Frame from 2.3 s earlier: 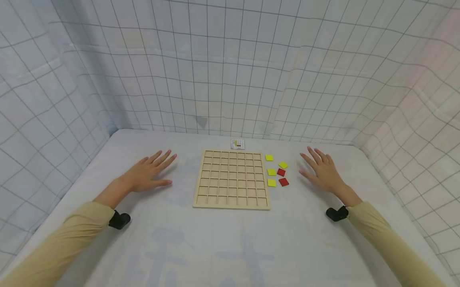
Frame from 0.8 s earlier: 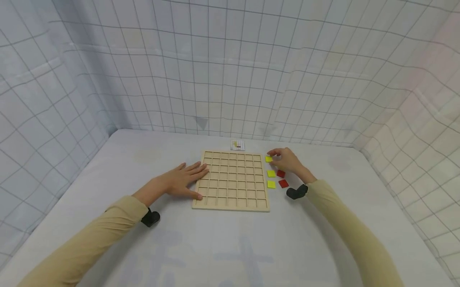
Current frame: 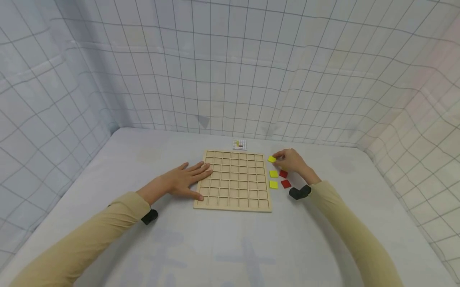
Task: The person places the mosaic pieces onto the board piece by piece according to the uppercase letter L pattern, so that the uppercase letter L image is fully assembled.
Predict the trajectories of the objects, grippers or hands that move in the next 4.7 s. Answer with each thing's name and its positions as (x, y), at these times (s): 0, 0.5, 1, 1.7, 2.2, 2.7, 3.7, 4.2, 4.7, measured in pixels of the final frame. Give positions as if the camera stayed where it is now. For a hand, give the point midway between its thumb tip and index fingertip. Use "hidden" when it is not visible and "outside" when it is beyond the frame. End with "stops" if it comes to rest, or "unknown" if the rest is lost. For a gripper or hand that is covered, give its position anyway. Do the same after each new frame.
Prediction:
yellow square mosaic tile: (272, 159) (272, 158) (264, 154) (240, 157) (229, 159) (226, 160) stops
right hand: (266, 160) (266, 159) (257, 156) (234, 158) (223, 160) (220, 161) (219, 160) (230, 155) (251, 152)

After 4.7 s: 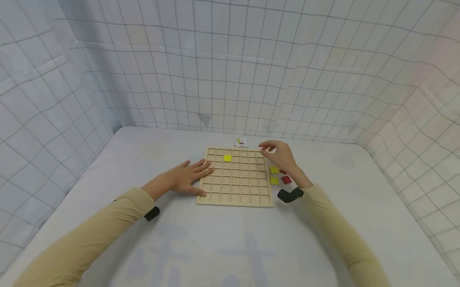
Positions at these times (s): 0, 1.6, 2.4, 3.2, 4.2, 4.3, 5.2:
yellow square mosaic tile: hidden (285, 161) (286, 161) (267, 155) (233, 161) (231, 161) (227, 165)
right hand: (253, 149) (280, 161) (281, 163) (260, 157) (227, 162) (225, 162) (220, 165)

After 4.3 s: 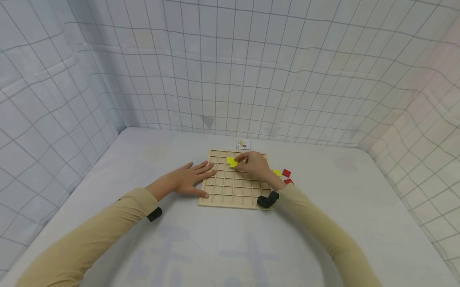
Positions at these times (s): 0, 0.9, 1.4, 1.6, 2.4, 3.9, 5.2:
yellow square mosaic tile: (277, 172) (277, 172) (277, 172) (277, 172) (277, 172) (276, 173) (259, 167)
right hand: (227, 164) (223, 167) (226, 164) (231, 161) (264, 159) (270, 174) (254, 167)

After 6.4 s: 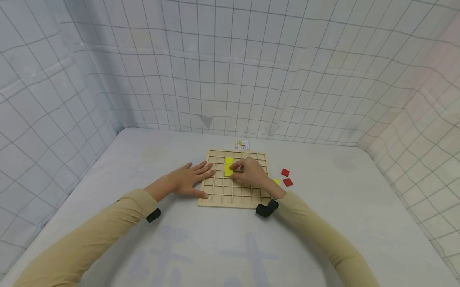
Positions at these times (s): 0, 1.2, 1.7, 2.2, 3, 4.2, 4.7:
yellow square mosaic tile: (277, 183) (277, 183) (277, 183) (277, 183) (276, 182) (258, 174) (242, 174)
right hand: (222, 173) (231, 168) (253, 166) (266, 176) (270, 183) (251, 175) (236, 175)

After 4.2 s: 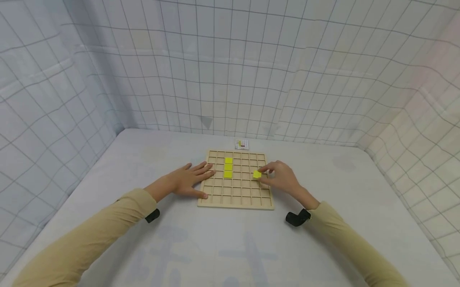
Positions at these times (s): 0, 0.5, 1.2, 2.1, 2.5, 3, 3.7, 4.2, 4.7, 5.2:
yellow square mosaic tile: (257, 175) (242, 174) (228, 181) stops
right hand: (250, 176) (236, 175) (222, 181) (221, 183) (223, 180) (242, 173) (275, 174) (281, 181) (279, 184) (279, 185)

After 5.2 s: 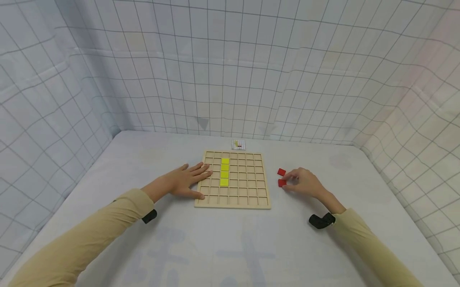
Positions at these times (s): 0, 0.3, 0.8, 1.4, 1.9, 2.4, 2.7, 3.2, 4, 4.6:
red square mosaic tile: (282, 183) (276, 178) (256, 175) (237, 180) (234, 182) stops
right hand: (275, 184) (269, 180) (249, 176) (230, 181) (227, 183) (234, 179) (248, 173) (272, 169) (275, 173) (267, 172)

